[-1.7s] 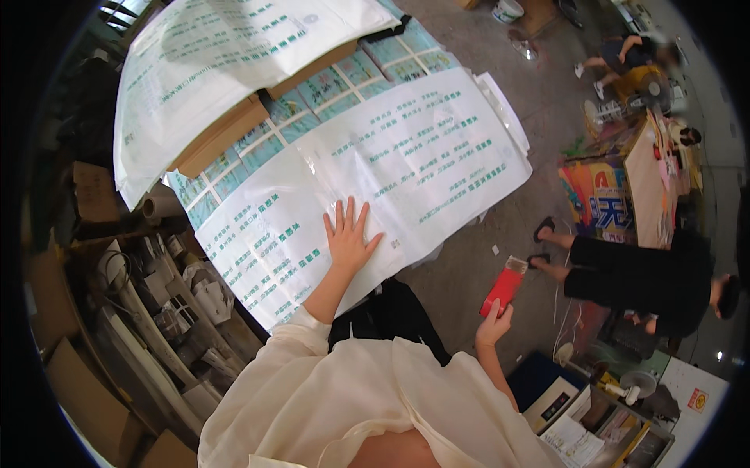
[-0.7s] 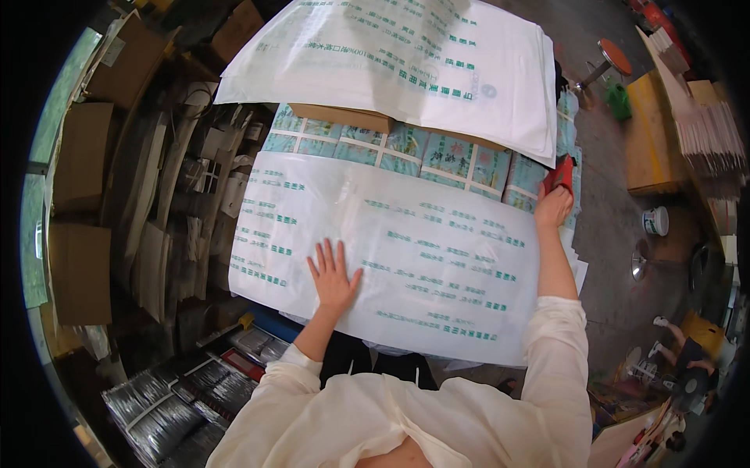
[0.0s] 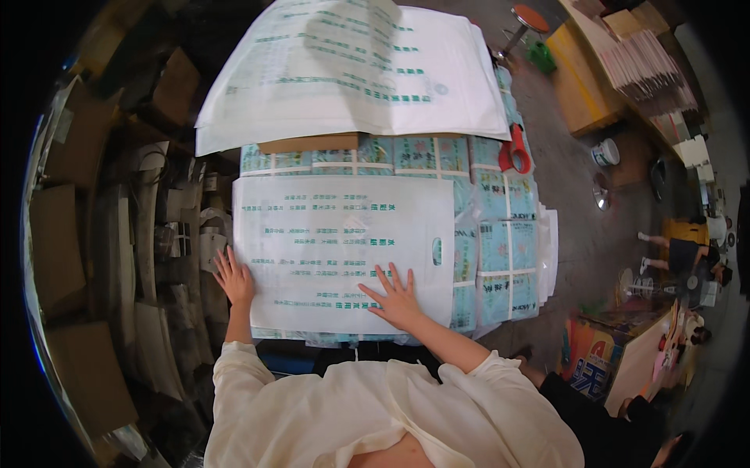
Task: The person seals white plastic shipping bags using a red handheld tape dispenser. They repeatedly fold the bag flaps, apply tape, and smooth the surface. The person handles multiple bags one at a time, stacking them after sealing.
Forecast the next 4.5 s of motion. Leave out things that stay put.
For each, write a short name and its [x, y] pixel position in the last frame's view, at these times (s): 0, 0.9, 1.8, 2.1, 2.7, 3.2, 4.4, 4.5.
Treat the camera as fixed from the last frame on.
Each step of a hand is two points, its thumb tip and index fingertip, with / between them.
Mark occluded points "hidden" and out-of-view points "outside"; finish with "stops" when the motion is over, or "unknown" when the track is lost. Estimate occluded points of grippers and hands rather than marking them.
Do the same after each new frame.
strip of taped white plastic bags: [343, 252] [318, 248] stops
white plastic bag with green print: [346, 70] [307, 71] [402, 127] [486, 231] [487, 246] [476, 241] [471, 246] [471, 246]
left hand: [247, 265]/[231, 246] [339, 265]/[333, 242] [337, 266]/[331, 242] [350, 265]/[353, 241] [404, 259]/[403, 235] unknown

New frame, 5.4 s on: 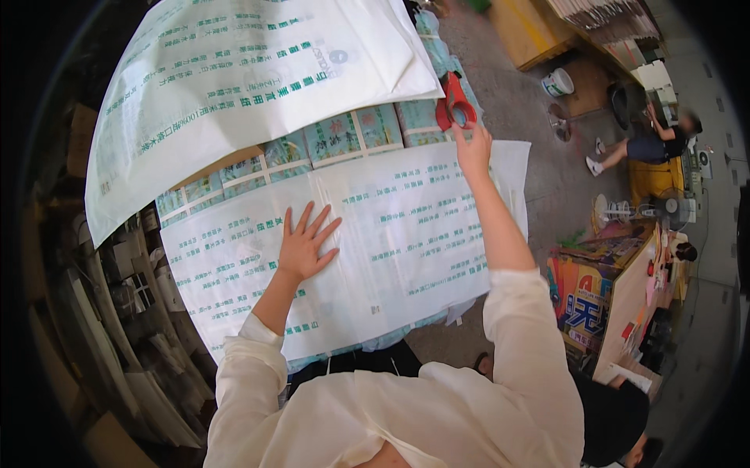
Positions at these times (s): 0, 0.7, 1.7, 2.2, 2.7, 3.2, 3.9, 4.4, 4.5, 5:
red tape dispenser: [455, 105] [478, 134] [272, 227] [273, 222] [276, 218] [292, 209] [307, 211] [309, 213] [310, 212] [307, 218]
right hand: [450, 131]/[463, 127] [503, 143]/[484, 145] [343, 197]/[335, 210] [334, 191]/[329, 203] [331, 184]/[324, 193] [331, 183]/[328, 194] [328, 223]/[324, 229] [326, 228]/[323, 233] [326, 228]/[323, 233] [320, 224]/[316, 234]

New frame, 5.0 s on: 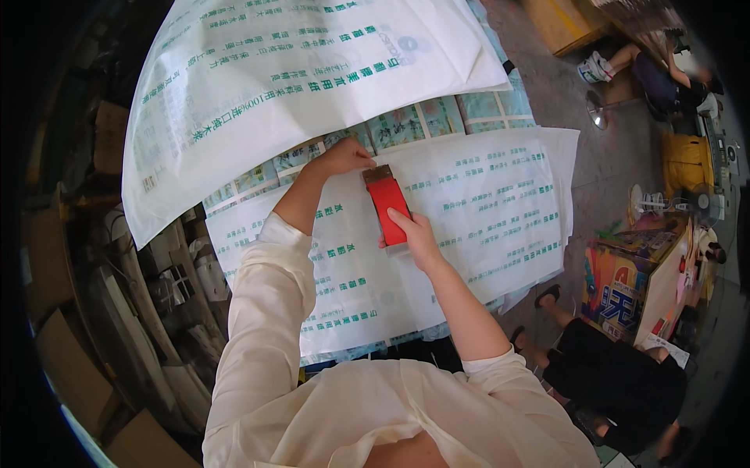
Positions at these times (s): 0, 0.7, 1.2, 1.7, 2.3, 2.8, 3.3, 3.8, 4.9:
red tape dispenser: [388, 207] [431, 362] [425, 367] [427, 372] [429, 375] [426, 370] [422, 371] [424, 370] [513, 337]
left hand: [370, 165]/[369, 164] [369, 159]/[364, 155] [371, 171]/[366, 168] [373, 217]/[376, 191] [386, 343]/[387, 315] [429, 310]/[424, 275] [428, 309]/[423, 274] [427, 309]/[424, 275] [423, 308]/[414, 272]
right hand: [391, 212]/[385, 222] [436, 376]/[431, 379] [430, 376]/[426, 384] [429, 379]/[423, 383] [432, 380]/[425, 385] [428, 375]/[422, 379] [424, 379]/[417, 380] [426, 372]/[420, 378] [494, 350]/[505, 347]

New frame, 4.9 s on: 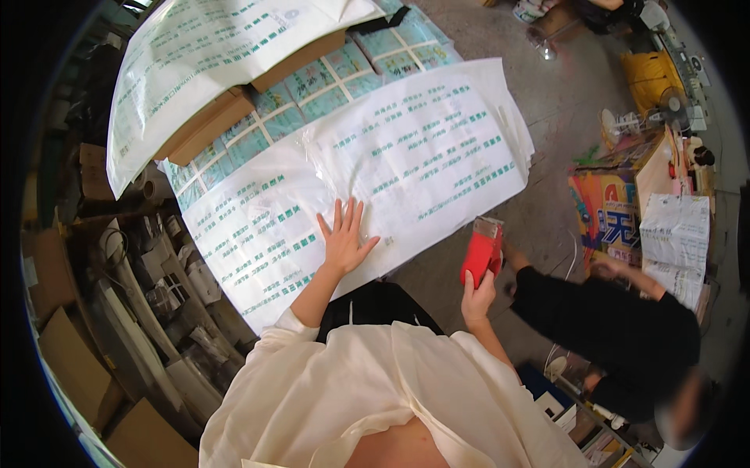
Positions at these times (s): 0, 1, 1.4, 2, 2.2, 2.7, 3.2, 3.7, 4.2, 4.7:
red tape dispenser: [483, 252] [408, 36] stops
strip of taped white plastic bags: [272, 232] [282, 233] [271, 248] [231, 315] [266, 280] [357, 184] [359, 172] [338, 177] [205, 265] [274, 204]
white plastic bag with green print: [424, 158] [427, 158] [413, 163] [355, 230] hidden hidden hidden hidden [290, 186] [297, 197]
left hand: [377, 239]/[359, 205] [387, 279]/[389, 281] [391, 282]/[391, 283] [355, 462]/outside [480, 410]/[476, 429] [506, 209]/[507, 200] [494, 209]/[493, 196] [234, 276]/[217, 285] [208, 280]/[211, 277] [203, 262]/[207, 263]
right hand: [467, 270]/[479, 266] [334, 92]/[336, 84] [304, 136]/[304, 133] outside outside [450, 59]/[438, 64] [517, 104]/[506, 88] [513, 45]/[482, 5] [193, 261]/[191, 208] [386, 153]/[401, 136]

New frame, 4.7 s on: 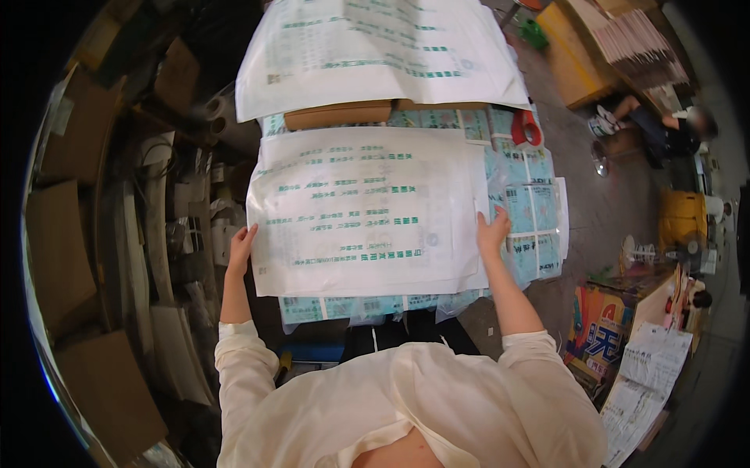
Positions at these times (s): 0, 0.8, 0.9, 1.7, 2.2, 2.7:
strip of taped white plastic bags: [369, 213] [367, 215] [366, 211] [358, 212] [413, 216] [419, 223]
white plastic bag with green print: [369, 213] [367, 215] [366, 211] [358, 212] [413, 216] [419, 223]
left hand: [255, 227]/[256, 229] [269, 137]/[263, 139] [274, 129]/[261, 126] [249, 240]/[246, 231] [453, 262]/[450, 222] [394, 217]/[375, 200]
right hand: [471, 214]/[488, 206] [470, 242]/[472, 247] [469, 246]/[472, 250] [446, 233]/[452, 224] [468, 234]/[464, 230] [445, 258]/[453, 235]

